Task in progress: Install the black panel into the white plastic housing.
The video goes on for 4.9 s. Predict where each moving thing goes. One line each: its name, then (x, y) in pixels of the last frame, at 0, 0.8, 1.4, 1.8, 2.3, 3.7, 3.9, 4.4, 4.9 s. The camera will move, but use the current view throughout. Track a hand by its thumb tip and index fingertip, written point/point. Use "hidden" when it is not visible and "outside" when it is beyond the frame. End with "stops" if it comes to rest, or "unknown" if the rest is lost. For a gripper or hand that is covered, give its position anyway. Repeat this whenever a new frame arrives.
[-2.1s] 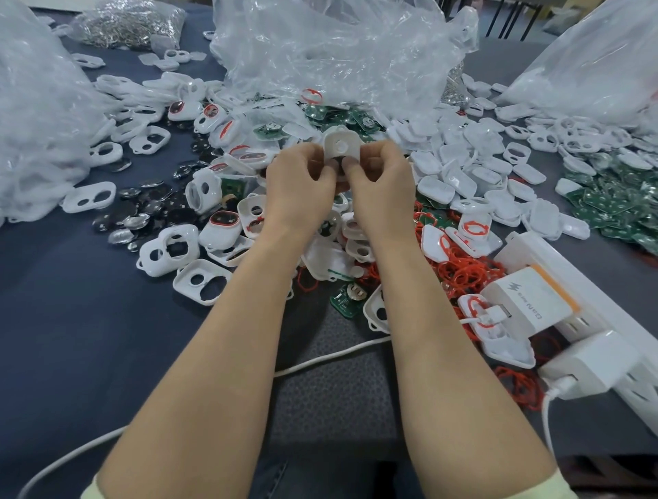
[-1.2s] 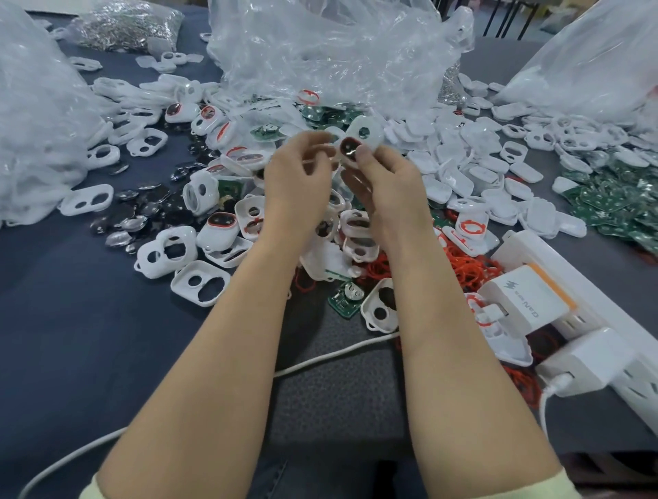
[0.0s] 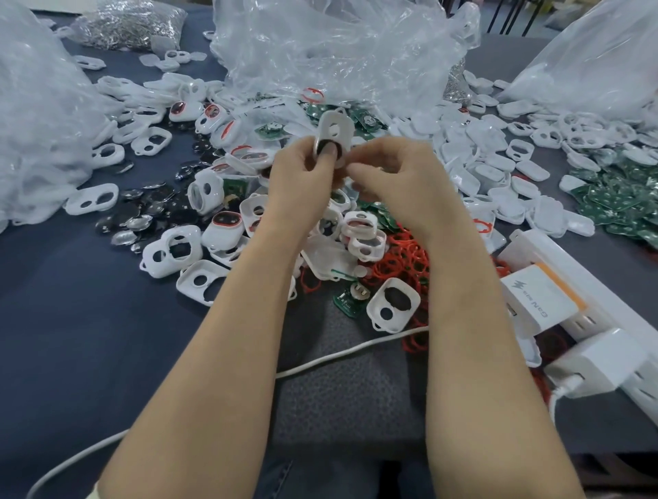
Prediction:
white plastic housing: (333, 137) (315, 139) (308, 134) (327, 143) (333, 141) (349, 144) (350, 142) (284, 128) (316, 142)
black oval panel: (329, 148) (306, 129) (305, 125) (322, 136) (331, 133) (348, 137) (348, 134) (278, 123) (311, 136)
small white round button: hidden hidden (349, 219) (351, 149) (338, 153) (352, 156) hidden hidden hidden
translucent plastic insert: (329, 258) (333, 228) (330, 242) (330, 242) (330, 242) (330, 242) (330, 242) (321, 241) (354, 168)
left hand: (329, 144)/(343, 151) (311, 125)/(308, 142) (304, 134)/(307, 137) (322, 146)/(323, 142) (336, 160)/(333, 146) (340, 166)/(358, 138) (345, 153)/(361, 141) (284, 136)/(296, 139) (312, 151)/(316, 144)
right hand: (354, 171)/(343, 167) (359, 229)/(360, 216) (359, 214)/(355, 213) (356, 148)/(358, 142) (346, 153)/(343, 150) (348, 152)/(347, 152) (348, 149)/(354, 151) (304, 262)/(321, 220) (351, 173)/(353, 147)

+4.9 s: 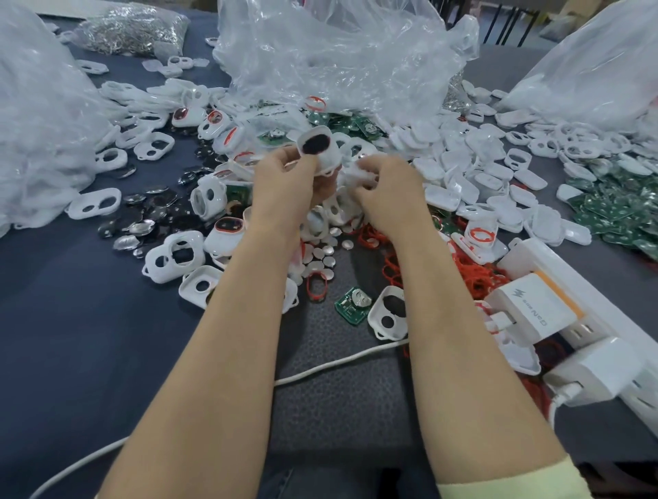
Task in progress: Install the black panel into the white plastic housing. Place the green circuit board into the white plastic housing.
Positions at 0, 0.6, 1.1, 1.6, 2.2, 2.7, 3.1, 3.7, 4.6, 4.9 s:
white plastic housing: (320, 150) (318, 159) (325, 164) (329, 164) (332, 164) (333, 164) (334, 163) (302, 154) (298, 151) (307, 156)
black oval panel: (316, 144) (315, 152) (323, 156) (327, 157) (329, 156) (333, 153) (333, 155) (299, 144) (294, 143) (304, 147)
translucent plastic insert: (357, 176) (368, 178) (370, 143) (369, 159) (356, 148) (334, 162) (334, 162) (302, 152) (297, 149) (306, 154)
translucent plastic insert: (355, 181) (355, 197) (365, 195) (365, 195) (365, 195) (364, 195) (364, 194) (363, 193) (355, 140) (338, 143)
left hand: (316, 159)/(320, 153) (319, 161)/(314, 152) (321, 164)/(324, 154) (326, 170)/(327, 155) (316, 155)/(329, 157) (318, 158)/(334, 159) (334, 165)/(332, 154) (301, 150)/(297, 143) (299, 148)/(292, 136) (308, 152)/(300, 141)
right hand: (354, 181)/(356, 155) (372, 183)/(379, 157) (378, 146)/(384, 135) (379, 154)/(379, 150) (360, 146)/(370, 142) (338, 153)/(346, 154) (346, 155)/(355, 154) (388, 169)/(376, 161) (374, 144)/(377, 145) (372, 170)/(382, 169)

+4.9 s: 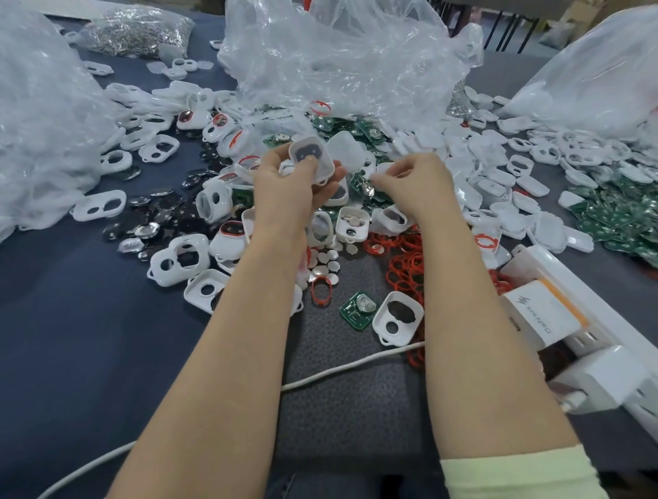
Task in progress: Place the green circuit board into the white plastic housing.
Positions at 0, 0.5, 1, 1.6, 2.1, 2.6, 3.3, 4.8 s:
white plastic housing: (311, 160) (327, 171) (340, 176) (345, 180) stops
black oval panel: (308, 152) (324, 163) (336, 167) hidden hidden hidden hidden hidden
translucent plastic insert: (311, 158) (327, 169) (338, 174) hidden hidden (341, 181) hidden hidden
green circuit board: (362, 186) (368, 177) (358, 166) (348, 176) (349, 172) (357, 165) (350, 176) (347, 175)
left hand: (312, 157)/(304, 146) (321, 164)/(319, 155) (325, 165)/(338, 159) (332, 167)/(347, 162) (334, 167)/(348, 162) (333, 171)/(347, 164) (336, 168)/(349, 163) (346, 179)/(348, 167)
right hand: (375, 175)/(385, 174) (359, 181)/(375, 172) (369, 148)/(365, 144) (355, 160)/(351, 157) (357, 154)/(352, 151) (370, 149)/(364, 147) (361, 158)/(354, 157) (359, 166)/(355, 166)

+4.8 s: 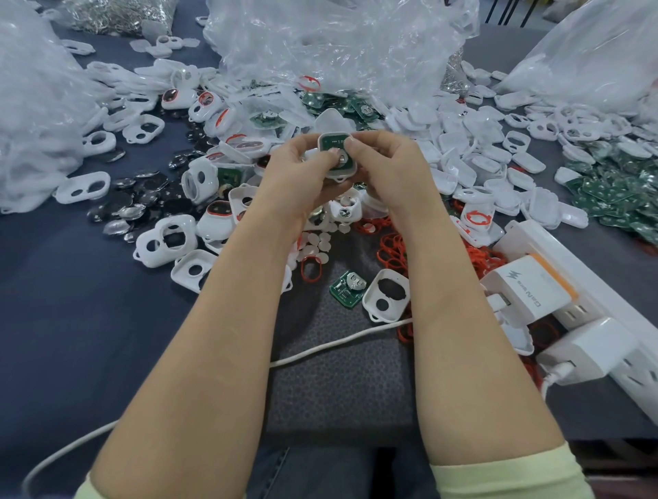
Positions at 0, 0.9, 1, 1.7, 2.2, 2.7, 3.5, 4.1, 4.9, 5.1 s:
white plastic housing: (337, 156) (333, 147) (333, 150) (336, 149) (334, 145) (332, 147) (333, 145) (330, 149) (324, 147) (317, 144)
green circuit board: (336, 151) (332, 140) (331, 142) (334, 142) (333, 141) (331, 143) (331, 138) (329, 146) (323, 143) (316, 141)
left hand: (335, 155)/(337, 142) (330, 150)/(336, 129) (332, 151)/(335, 131) (337, 151)/(337, 129) (328, 141)/(333, 125) (327, 144)/(333, 128) (334, 147)/(335, 127) (326, 148)/(328, 136) (322, 149)/(322, 129) (314, 143)/(312, 127)
right hand: (348, 142)/(345, 141) (338, 142)/(330, 149) (338, 142)/(329, 147) (347, 136)/(334, 147) (353, 133)/(338, 142) (347, 136)/(338, 138) (340, 135)/(334, 139) (349, 139)/(335, 152) (399, 132)/(391, 126) (424, 190)/(425, 180)

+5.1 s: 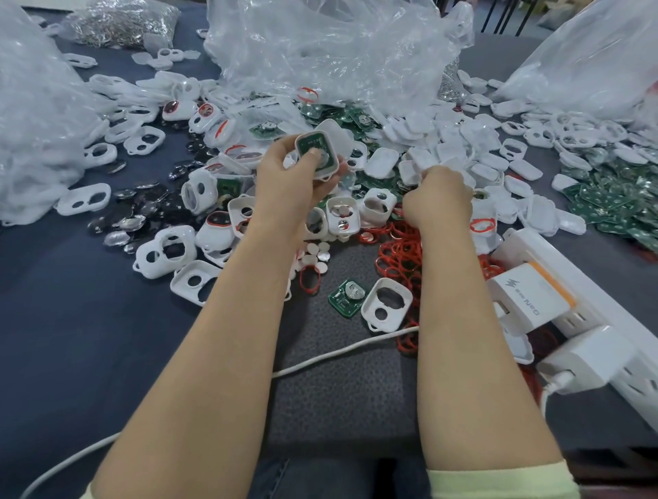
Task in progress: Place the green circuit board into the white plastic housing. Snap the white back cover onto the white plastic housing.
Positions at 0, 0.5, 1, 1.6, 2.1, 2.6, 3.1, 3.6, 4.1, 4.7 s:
white plastic housing: (317, 154) (327, 162) (329, 164) (330, 165) (339, 168) (334, 164) (319, 154) stops
white back cover: hidden (370, 135) (336, 160) (330, 162) (340, 165) (334, 160) (319, 148) stops
left hand: (314, 153)/(312, 138) (317, 161)/(323, 146) (317, 158)/(327, 146) (326, 153)/(330, 145) (327, 148)/(335, 148) (321, 148)/(330, 146) (302, 156)/(308, 140) (304, 154)/(309, 139) (302, 155)/(308, 141) (301, 157)/(305, 142)
right hand: (423, 198)/(425, 188) (385, 129)/(382, 124) (354, 152)/(347, 144) (347, 157)/(337, 134) (347, 148)/(334, 149) (346, 144)/(338, 140) (316, 158)/(328, 130) (312, 160)/(328, 134) stops

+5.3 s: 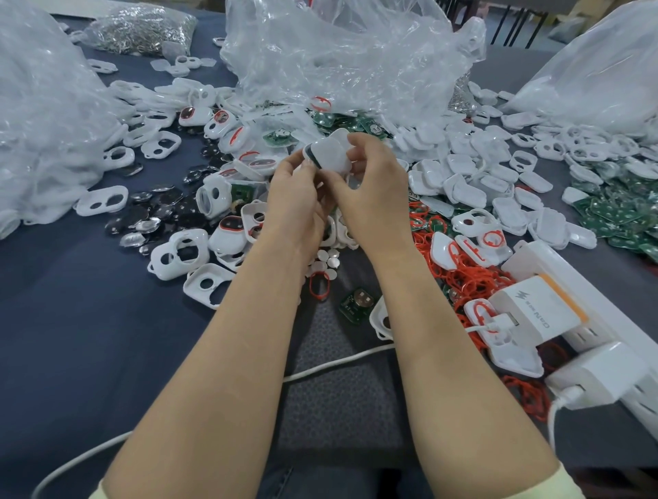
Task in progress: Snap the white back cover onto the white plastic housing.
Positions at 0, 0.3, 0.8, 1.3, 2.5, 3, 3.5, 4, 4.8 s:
left hand: (316, 166)/(316, 152) (310, 163)/(313, 148) (306, 146)/(311, 149) (292, 145)/(301, 151) (295, 155)/(309, 153) (303, 153)/(311, 149) (301, 151)/(317, 154) (296, 148)/(301, 153) (312, 145)/(312, 143)
right hand: (321, 170)/(347, 135) (323, 167)/(331, 147) (319, 171)/(326, 154) (312, 174)/(318, 156) (317, 171)/(336, 145) (323, 172)/(332, 142) (323, 166)/(325, 152) (315, 166)/(317, 162) (344, 150)/(340, 149)

